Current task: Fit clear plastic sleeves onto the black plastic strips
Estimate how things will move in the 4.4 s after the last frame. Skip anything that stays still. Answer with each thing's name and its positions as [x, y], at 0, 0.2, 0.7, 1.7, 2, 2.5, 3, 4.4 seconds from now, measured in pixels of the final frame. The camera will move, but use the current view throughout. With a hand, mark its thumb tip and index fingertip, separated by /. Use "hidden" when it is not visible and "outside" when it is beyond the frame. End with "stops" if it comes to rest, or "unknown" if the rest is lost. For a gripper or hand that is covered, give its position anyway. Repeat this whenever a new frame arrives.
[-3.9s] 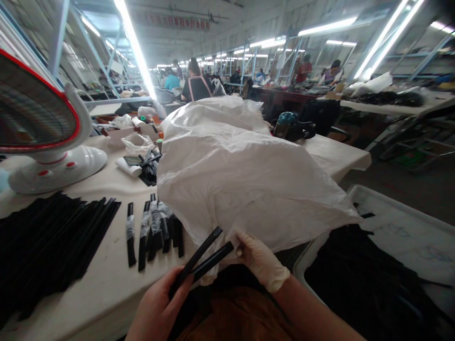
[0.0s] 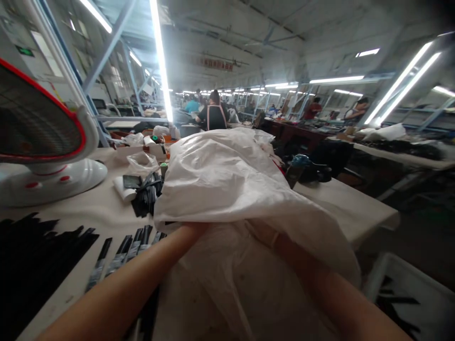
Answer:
large white plastic bag: [238, 204] [248, 208] [283, 274] [262, 281] stops
black plastic strip: hidden [229, 247] [238, 311] outside [233, 337] outside outside outside
left hand: [222, 212]/[221, 206] [224, 247]/[226, 246] outside/[250, 322] outside outside outside outside outside
right hand: [244, 223]/[242, 215] [247, 232]/[244, 208] [283, 254]/[270, 234] outside outside outside outside outside

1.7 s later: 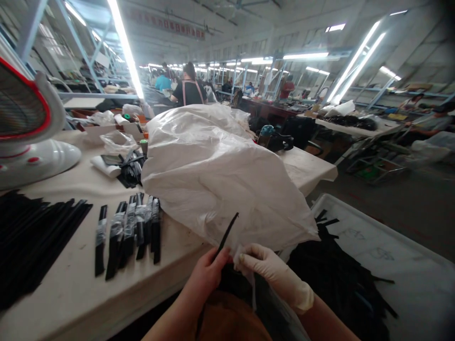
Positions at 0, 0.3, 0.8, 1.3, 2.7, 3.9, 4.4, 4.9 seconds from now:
large white plastic bag: [224, 178] [224, 178] [224, 178] [224, 178] [224, 178] [224, 178] [231, 170] [227, 169]
black plastic strip: [218, 250] [212, 228] [181, 281] [175, 278] [171, 274] hidden hidden hidden
clear plastic sleeve: [245, 268] [226, 280] [220, 231] [216, 232] [173, 271] hidden hidden hidden
left hand: [230, 250]/[232, 253] [225, 239]/[224, 232] [163, 303]/[172, 283] [161, 300]/[166, 278] [155, 296]/[158, 300] [230, 232]/[231, 225] unknown
right hand: [239, 256]/[240, 262] [222, 307]/[220, 305] [210, 233]/[210, 232] [205, 236]/[207, 242] [180, 253]/[162, 259] [261, 223]/[257, 219] [260, 233]/[251, 220] [260, 225]/[251, 225]

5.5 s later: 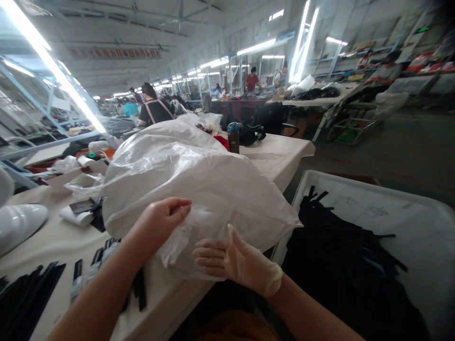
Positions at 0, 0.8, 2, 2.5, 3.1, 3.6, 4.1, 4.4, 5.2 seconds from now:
bunch of clear plastic sleeves: [176, 242] [197, 279] [188, 266] [189, 239] [182, 259] [177, 253] [179, 245] [181, 247] [182, 227]
bunch of black plastic strips: hidden hidden hidden hidden hidden outside [122, 319] [126, 316] [115, 330]
black plastic strip: hidden hidden hidden hidden hidden hidden hidden [152, 290] [152, 310]
left hand: [193, 212]/[195, 209] [185, 261]/[188, 268] [173, 227]/[166, 236] [107, 263]/[112, 263] [32, 331]/[19, 331] [35, 339]/outside outside/[139, 338] outside/[148, 336] outside
right hand: [228, 226]/[203, 246] [178, 278]/[182, 289] [188, 253]/[185, 254] [181, 254]/[189, 267] [177, 248]/[187, 246] [170, 237]/[176, 245] [172, 235]/[177, 241] [177, 229]/[182, 238] [172, 237]/[174, 240]

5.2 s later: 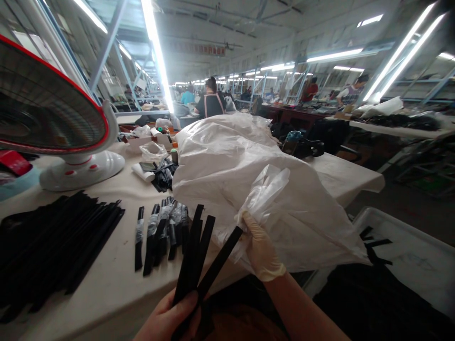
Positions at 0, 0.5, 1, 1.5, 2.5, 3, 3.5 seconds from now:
bunch of clear plastic sleeves: [255, 208] [255, 209] [242, 222] [228, 236] [209, 246] [217, 249] [228, 221]
bunch of black plastic strips: [191, 265] [187, 267] [193, 249] [181, 259] [201, 219] [195, 206] [189, 255]
black plastic strip: [218, 265] [215, 266] [212, 244] [200, 256] hidden hidden hidden
left hand: [200, 288]/[202, 302] [198, 286]/[201, 301] [206, 274]/[199, 281] [198, 280]/[195, 288] [204, 239]/[199, 242] [201, 223]/[198, 230] [189, 276]/[192, 286]
right hand: [245, 214]/[242, 217] [241, 218]/[239, 227] unknown

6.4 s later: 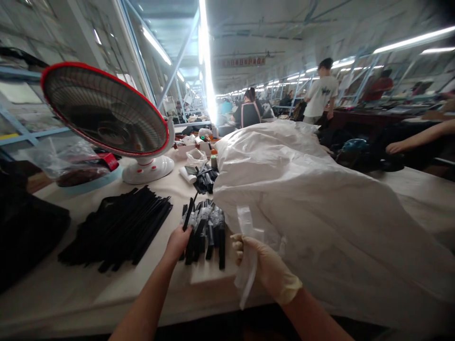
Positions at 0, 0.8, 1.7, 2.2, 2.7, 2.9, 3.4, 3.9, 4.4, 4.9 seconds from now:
bunch of clear plastic sleeves: [247, 252] [248, 263] [246, 263] [253, 261] [274, 227] [273, 228] [274, 232] [273, 234] [249, 255] [261, 243]
bunch of black plastic strips: [188, 218] [217, 205] [231, 217] [227, 208] [211, 263] [204, 262] [206, 278] [205, 276] [221, 261] [192, 233]
black plastic strip: hidden [226, 188] [249, 204] [243, 198] [247, 273] [238, 267] [236, 265] [235, 265] [244, 242] [208, 226]
left hand: [191, 224]/[190, 230] [227, 217]/[222, 224] [236, 234]/[230, 237] [235, 218]/[232, 223] [221, 284]/[220, 286] [215, 281]/[214, 281] [210, 287]/[212, 281] [210, 285]/[212, 279] [227, 272]/[224, 269] [205, 240]/[204, 240]
right hand: [241, 234]/[237, 237] [238, 265]/[235, 273] [230, 253]/[229, 257] [236, 276]/[239, 276] [270, 215]/[269, 228] [269, 218]/[268, 230] [267, 222]/[271, 237] [265, 227]/[271, 243] [251, 238]/[245, 243] [255, 232]/[247, 237]

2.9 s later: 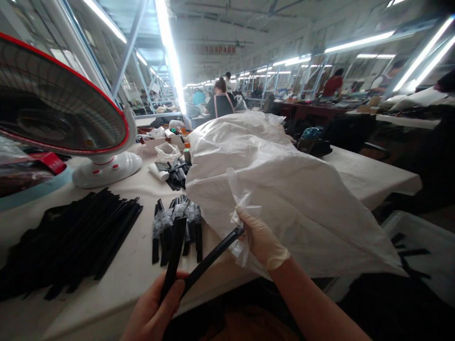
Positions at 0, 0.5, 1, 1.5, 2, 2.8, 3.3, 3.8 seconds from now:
bunch of clear plastic sleeves: [242, 216] [243, 220] [241, 222] [219, 246] [231, 232] [218, 248] [222, 247] [236, 215]
bunch of black plastic strips: [173, 263] [178, 278] [176, 277] [193, 258] [161, 235] [198, 203] [209, 208] [210, 261]
black plastic strip: [210, 260] [209, 259] [207, 258] [215, 235] [179, 225] hidden hidden hidden
left hand: [184, 280]/[187, 279] [182, 286]/[185, 280] [181, 285]/[184, 278] [199, 267]/[197, 264] [177, 240]/[177, 240] [207, 214]/[203, 224] [218, 223]/[213, 232] [199, 275]/[201, 267]
right hand: [237, 208]/[237, 219] [236, 211]/[241, 225] [234, 216]/[240, 231] [220, 230]/[215, 235] [224, 223]/[218, 229] [211, 255]/[203, 259] [207, 261]/[204, 261] [230, 216]/[228, 222]

